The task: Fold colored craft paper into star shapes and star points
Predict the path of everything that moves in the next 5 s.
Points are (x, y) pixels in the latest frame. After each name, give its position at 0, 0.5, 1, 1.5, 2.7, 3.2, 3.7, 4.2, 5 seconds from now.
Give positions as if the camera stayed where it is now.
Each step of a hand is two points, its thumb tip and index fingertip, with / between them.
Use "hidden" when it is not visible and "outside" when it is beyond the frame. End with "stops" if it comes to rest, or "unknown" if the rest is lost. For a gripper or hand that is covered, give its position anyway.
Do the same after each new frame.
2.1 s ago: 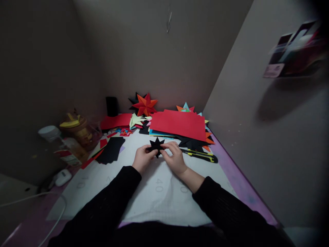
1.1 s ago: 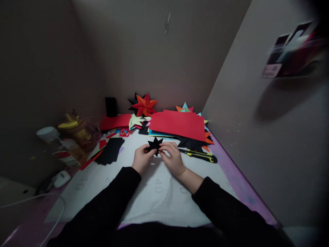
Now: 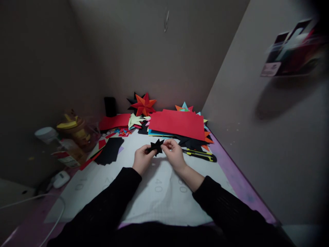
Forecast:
right hand: (163, 145)/(164, 145) (161, 147)/(158, 146) (161, 147)/(159, 146) (163, 147)/(161, 149) (160, 151)/(161, 142) (162, 149)/(162, 142) (161, 149)/(159, 150) (161, 148)/(161, 152) (159, 149)/(158, 150)

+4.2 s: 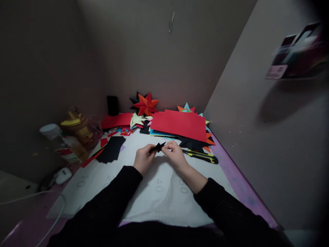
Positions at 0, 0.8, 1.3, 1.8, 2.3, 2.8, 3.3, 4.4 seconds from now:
right hand: (162, 148)/(163, 152) (161, 149)/(160, 150) (163, 149)/(160, 150) (161, 148)/(163, 139) (162, 149)/(162, 151) (161, 150)/(164, 153) (164, 149)/(164, 141) (163, 150)/(159, 149)

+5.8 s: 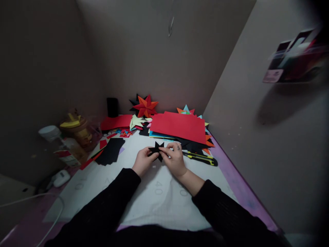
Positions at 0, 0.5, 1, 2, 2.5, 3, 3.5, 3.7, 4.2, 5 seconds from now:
left hand: (159, 154)/(158, 150) (159, 153)/(158, 151) (159, 153)/(158, 150) (156, 153)/(159, 150) (158, 154)/(158, 151) (161, 155)/(161, 152) (159, 153)/(156, 151) (158, 151)/(155, 152) (158, 151)/(152, 155) (160, 156)/(159, 151)

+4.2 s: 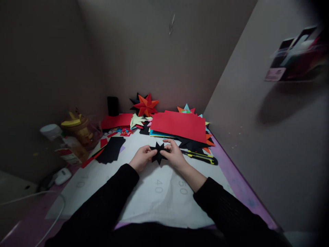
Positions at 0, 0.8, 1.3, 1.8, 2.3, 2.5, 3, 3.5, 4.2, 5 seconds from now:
left hand: (158, 150)/(153, 153) (161, 154)/(160, 150) (160, 153)/(160, 150) (159, 153)/(160, 149) (160, 155)/(160, 151) (161, 156)/(161, 151) (159, 150)/(155, 149) (158, 150)/(152, 155) (159, 153)/(157, 148) (158, 152)/(157, 147)
right hand: (162, 152)/(164, 142) (163, 149)/(162, 149) (163, 149)/(161, 151) (164, 149)/(163, 150) (161, 151)/(158, 152) (162, 150)/(160, 153) (160, 149)/(165, 153) (161, 152)/(166, 155) (163, 150)/(162, 144) (163, 149)/(162, 152)

